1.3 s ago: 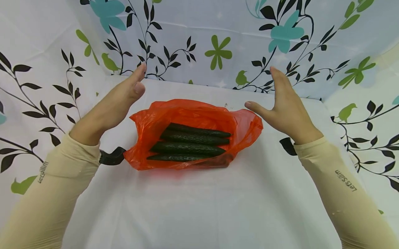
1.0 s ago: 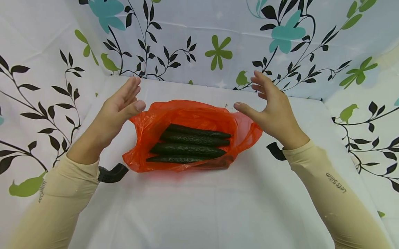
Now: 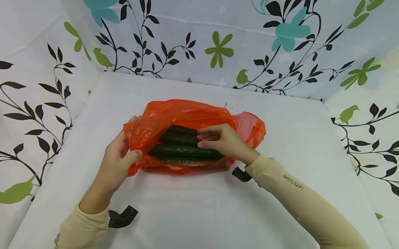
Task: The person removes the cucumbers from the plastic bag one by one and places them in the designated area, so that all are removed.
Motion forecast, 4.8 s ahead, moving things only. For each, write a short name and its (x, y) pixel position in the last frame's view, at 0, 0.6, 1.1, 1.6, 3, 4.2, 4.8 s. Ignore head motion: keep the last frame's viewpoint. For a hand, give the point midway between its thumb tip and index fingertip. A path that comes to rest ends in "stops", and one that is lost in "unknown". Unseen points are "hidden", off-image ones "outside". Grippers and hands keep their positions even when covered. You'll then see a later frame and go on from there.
long green cucumber: (186, 152) (186, 152) (186, 152) (185, 151) (186, 154) (183, 144) (181, 137)
left hand: (136, 133) (140, 139) (140, 148) (136, 145) (134, 143) (124, 137) (126, 134)
right hand: (195, 138) (193, 146) (193, 149) (193, 151) (191, 155) (200, 150) (204, 148)

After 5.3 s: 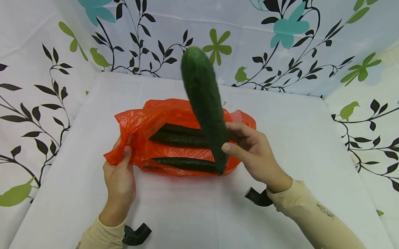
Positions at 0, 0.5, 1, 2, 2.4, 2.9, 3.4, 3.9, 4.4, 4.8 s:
long green cucumber: (206, 105) (296, 60) (347, 60) (297, 103) (287, 119) (283, 126) (282, 126) (281, 128) (282, 127) (285, 127)
right hand: (217, 136) (268, 101) (319, 86) (305, 113) (298, 124) (290, 129) (288, 129) (286, 131) (281, 129) (276, 115)

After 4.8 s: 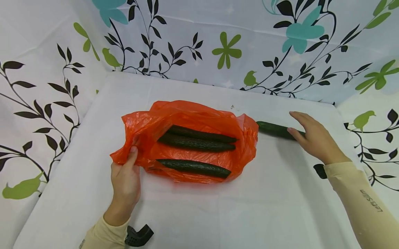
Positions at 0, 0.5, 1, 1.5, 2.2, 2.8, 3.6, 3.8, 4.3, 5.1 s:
short green cucumber: (194, 167) (194, 167) (194, 167) (194, 167) (194, 167) (189, 165) (188, 163) (188, 161) (190, 154) (221, 117)
right hand: (285, 122) (263, 112) (240, 116) (213, 121) (189, 157) (191, 166) (194, 165) (197, 163) (201, 158) (223, 140)

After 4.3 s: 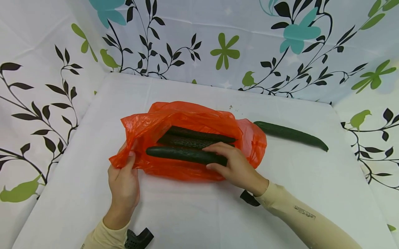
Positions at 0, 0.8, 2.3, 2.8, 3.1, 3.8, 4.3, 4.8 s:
short green cucumber: (190, 155) (222, 118) (339, 95) (309, 120) (296, 131) (291, 142) stops
right hand: (201, 159) (223, 140) (323, 117) (313, 131) (304, 138) (296, 146) (294, 147) (293, 144)

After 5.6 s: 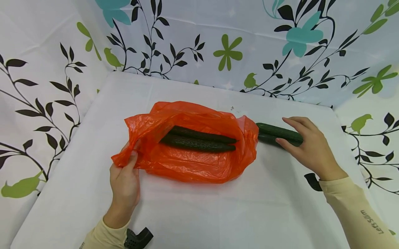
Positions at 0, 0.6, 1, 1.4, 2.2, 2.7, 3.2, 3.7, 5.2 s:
curved bumpy green cucumber: (198, 144) (198, 144) (198, 144) (198, 144) (198, 144) (196, 144) (195, 145) (194, 147) (199, 153)
right hand: (276, 131) (239, 133) (221, 129) (209, 129) (195, 143) (196, 145) (197, 146) (200, 147) (218, 157)

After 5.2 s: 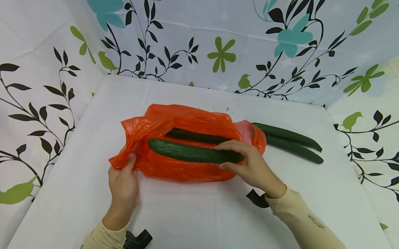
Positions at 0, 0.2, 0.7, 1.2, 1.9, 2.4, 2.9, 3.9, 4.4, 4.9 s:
curved bumpy green cucumber: (195, 154) (195, 151) (247, 110) (335, 97) (331, 107) (288, 130) (292, 139) (287, 154) stops
right hand: (214, 157) (217, 157) (235, 145) (281, 126) (305, 136) (299, 144) (301, 149) (294, 159) stops

